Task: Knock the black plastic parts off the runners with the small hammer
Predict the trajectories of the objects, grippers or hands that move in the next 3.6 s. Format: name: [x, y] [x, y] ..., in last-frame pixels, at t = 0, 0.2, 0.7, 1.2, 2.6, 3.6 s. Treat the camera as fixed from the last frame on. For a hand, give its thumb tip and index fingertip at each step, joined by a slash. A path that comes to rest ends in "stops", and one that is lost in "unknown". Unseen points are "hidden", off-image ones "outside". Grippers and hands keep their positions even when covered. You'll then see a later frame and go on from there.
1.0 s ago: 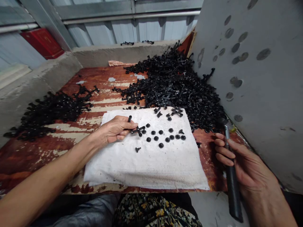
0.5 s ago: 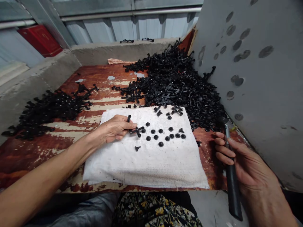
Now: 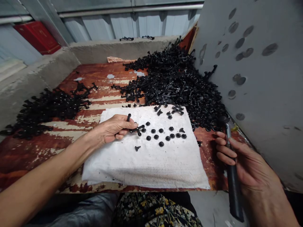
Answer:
small hammer with yellow tip and black handle: [231, 163] [231, 163] [231, 163] [231, 163] [167, 141] [168, 142]
right hand: [225, 140]/[219, 135] [225, 141]/[220, 136] [224, 141]/[220, 135] [224, 140]/[221, 135] [168, 148]/[151, 129] [172, 148]/[154, 124]

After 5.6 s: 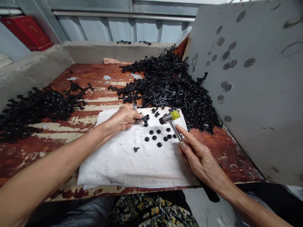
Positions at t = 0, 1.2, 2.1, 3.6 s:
small hammer with yellow tip and black handle: hidden [184, 147] [184, 146] [174, 135]

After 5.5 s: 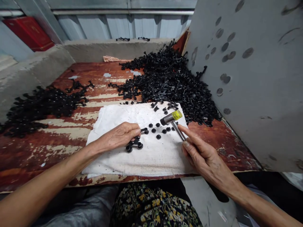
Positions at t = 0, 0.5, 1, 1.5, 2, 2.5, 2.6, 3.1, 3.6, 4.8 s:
small hammer with yellow tip and black handle: [188, 148] [188, 148] [188, 148] [175, 143] [172, 144] [182, 145] [171, 144] [180, 141] [181, 143] [190, 150]
black plastic branched runner piece: [136, 139] [136, 139] [138, 138] [135, 137] [139, 135] [139, 136] [139, 136] [137, 136] [149, 139] [144, 131]
left hand: [142, 131]/[134, 140] [143, 131]/[133, 139] [141, 131]/[133, 137] [140, 130]/[134, 135] [139, 131]/[137, 136] [141, 130]/[135, 137] [140, 131]/[136, 137] [140, 131]/[134, 137] [140, 128]/[133, 141] [147, 121]/[142, 128]

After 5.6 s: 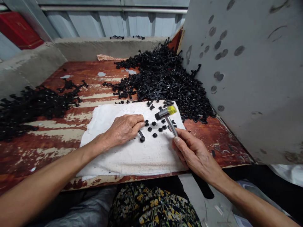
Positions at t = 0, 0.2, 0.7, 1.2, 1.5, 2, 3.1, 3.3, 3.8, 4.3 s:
small hammer with yellow tip and black handle: [180, 145] [178, 139] [176, 132] [172, 131] [172, 134] [197, 139] [201, 137] [202, 136] stops
left hand: [143, 123]/[142, 129] [143, 123]/[140, 129] [143, 122]/[139, 128] [142, 123]/[137, 129] [143, 124]/[139, 129] [31, 96]/[31, 94] [139, 114]/[140, 112] [150, 104]/[152, 103] [143, 103]/[144, 107] [154, 105]/[154, 110]
right hand: [175, 138]/[168, 136] [173, 139]/[164, 121] [175, 136]/[160, 115] [173, 137]/[159, 116] [171, 140]/[156, 120] [192, 125]/[189, 122] [197, 122]/[191, 117] [199, 123]/[193, 117] [200, 123]/[194, 117] [201, 123]/[195, 117]

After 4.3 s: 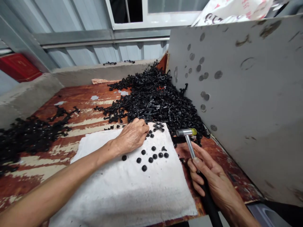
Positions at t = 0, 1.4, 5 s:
left hand: [143, 132]/[144, 136] [141, 140]/[149, 143] unknown

